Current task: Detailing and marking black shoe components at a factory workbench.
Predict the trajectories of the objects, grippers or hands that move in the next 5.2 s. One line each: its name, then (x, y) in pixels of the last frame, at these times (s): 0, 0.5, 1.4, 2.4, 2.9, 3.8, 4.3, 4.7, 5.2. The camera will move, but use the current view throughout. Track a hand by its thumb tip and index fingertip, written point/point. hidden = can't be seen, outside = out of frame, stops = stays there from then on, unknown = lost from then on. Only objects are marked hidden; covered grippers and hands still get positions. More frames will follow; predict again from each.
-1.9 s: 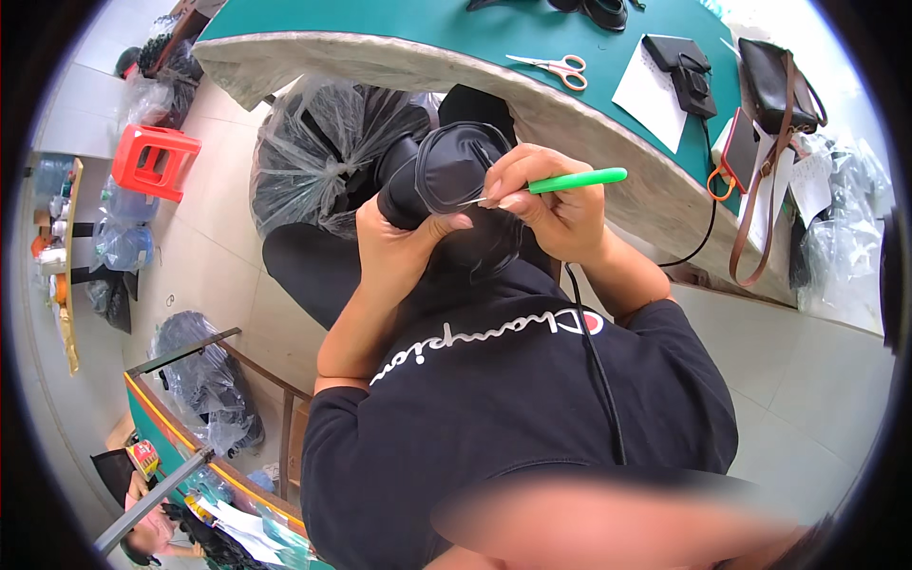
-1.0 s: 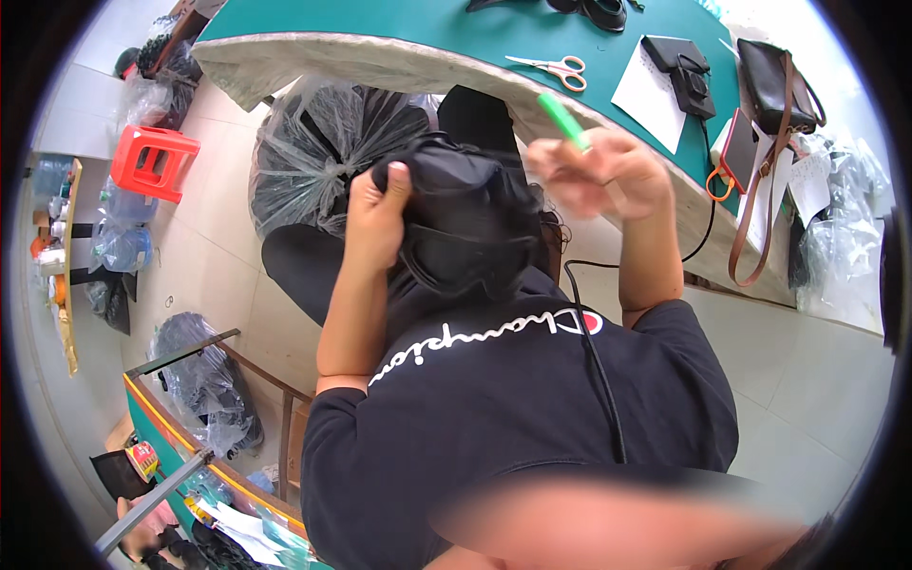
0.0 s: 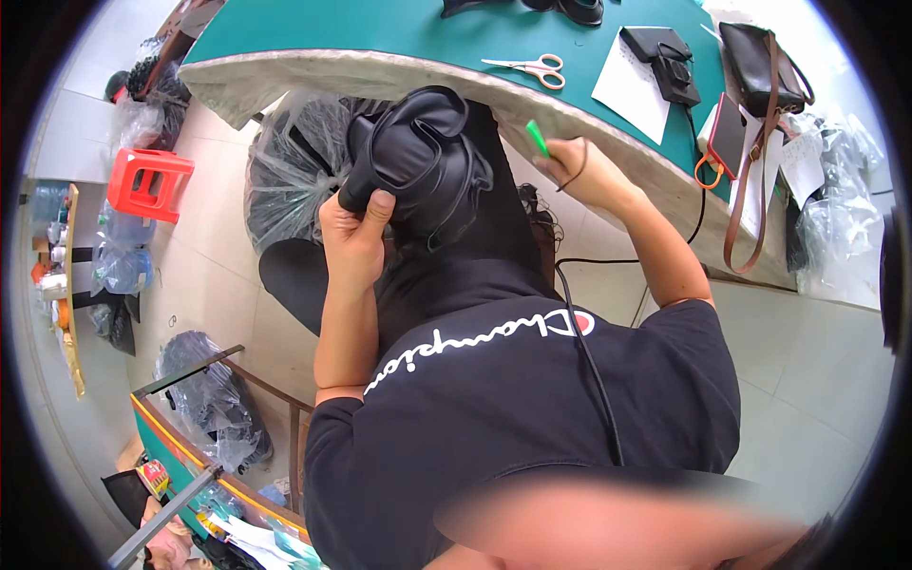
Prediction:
black rubber molded component: (420, 164) (402, 167) (414, 168) (412, 164) (447, 171) (403, 282) (429, 176) (422, 169) (421, 172)
green-handled awl: (540, 142) (563, 137) (596, 106) (518, 226) (706, 53) (717, 63) (551, 147) (540, 122) (530, 175)
thin black trim strip: (577, 168) (589, 139) hidden hidden hidden hidden hidden hidden hidden
black rubber offcut: hidden hidden hidden hidden (569, 48) (669, 19) hidden hidden hidden
left hand: (387, 190)/(394, 166) (381, 190)/(388, 167) (420, 210)/(414, 190) (435, 219)/(433, 210) (391, 240)/(358, 135) (398, 197)/(451, 163) (378, 173)/(410, 139) (354, 207)/(403, 142) (411, 255)/(404, 152)
right hand: (553, 157)/(567, 162) (572, 155)/(583, 158) (587, 124)/(611, 168) (468, 216)/(463, 200) (672, 21)/(663, 15) (693, 45)/(677, 38) (538, 164)/(527, 182) (507, 140)/(493, 152) (471, 202)/(470, 200)

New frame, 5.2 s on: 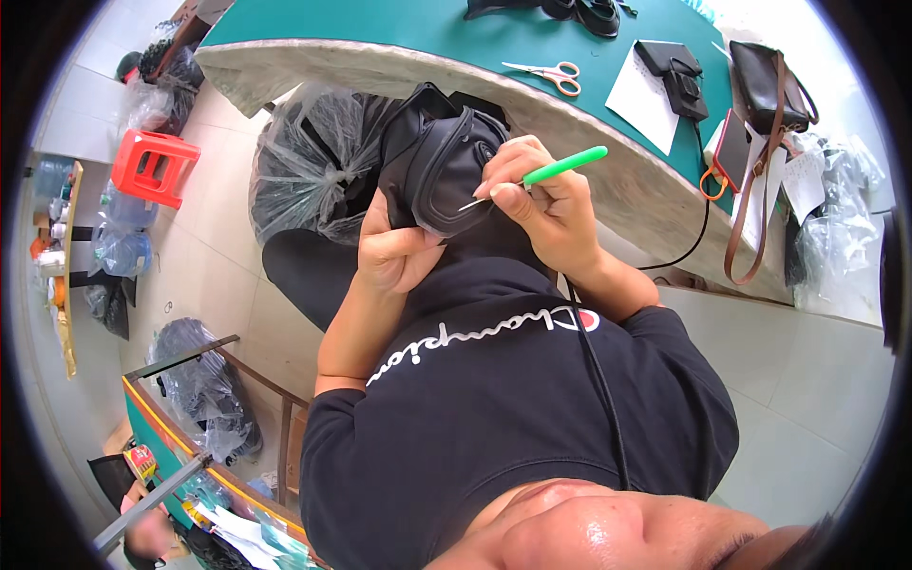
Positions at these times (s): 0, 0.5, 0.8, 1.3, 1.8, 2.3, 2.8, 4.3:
black rubber molded component: (442, 164) (436, 163) (459, 173) (419, 157) (439, 156) (439, 163) (444, 175) (463, 160)
green-handled awl: (549, 172) (545, 212) (690, 112) (489, 243) (741, 92) (837, 129) (543, 157) (595, 198)
left hand: (427, 244)/(426, 144) (429, 243)/(427, 145) (414, 263)/(418, 138) (428, 246)/(395, 131) (408, 235)/(380, 104) (389, 232)/(371, 99) (410, 245)/(367, 111) (421, 193)/(433, 145)
right hand: (492, 194)/(489, 193) (472, 226)/(475, 210) (641, 75)/(632, 66) (459, 223)/(455, 198) (714, 44)/(694, 37) (825, 93)/(814, 84) (516, 136)/(511, 115) (563, 169)/(547, 119)

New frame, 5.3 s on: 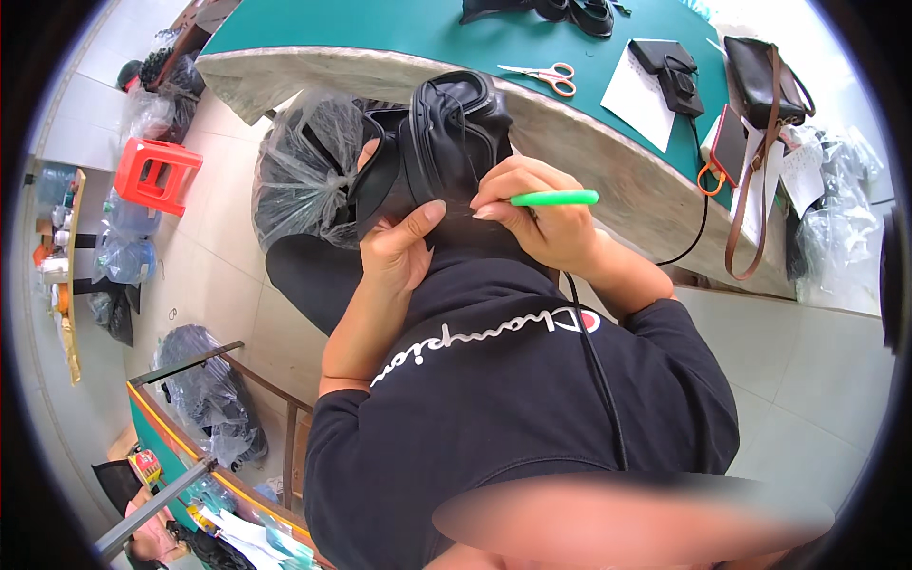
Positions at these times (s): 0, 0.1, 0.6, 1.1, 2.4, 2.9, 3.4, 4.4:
black rubber molded component: (442, 154) (442, 152) (430, 153) (434, 155) (420, 154) (427, 149) (414, 144) (442, 151)
green-handled awl: (544, 199) (531, 207) (519, 228) (524, 214) (560, 160) (564, 167) (582, 192) (623, 135)
thin black trim strip: hidden hidden hidden hidden (558, 179) (575, 159) (592, 212) hidden
left hand: (436, 209)/(396, 145) (444, 210)/(386, 139) (436, 209)/(378, 140) (453, 210)/(386, 138) (395, 207)/(384, 132) (399, 202)/(386, 135) (402, 201)/(387, 131) (417, 202)/(407, 139)
right hand: (481, 207)/(486, 195) (477, 210)/(487, 195) (485, 196)/(486, 177) (482, 182)/(494, 179) (537, 163)/(545, 200) (549, 146)/(552, 131) (608, 218)/(623, 218) (708, 125)/(745, 146)

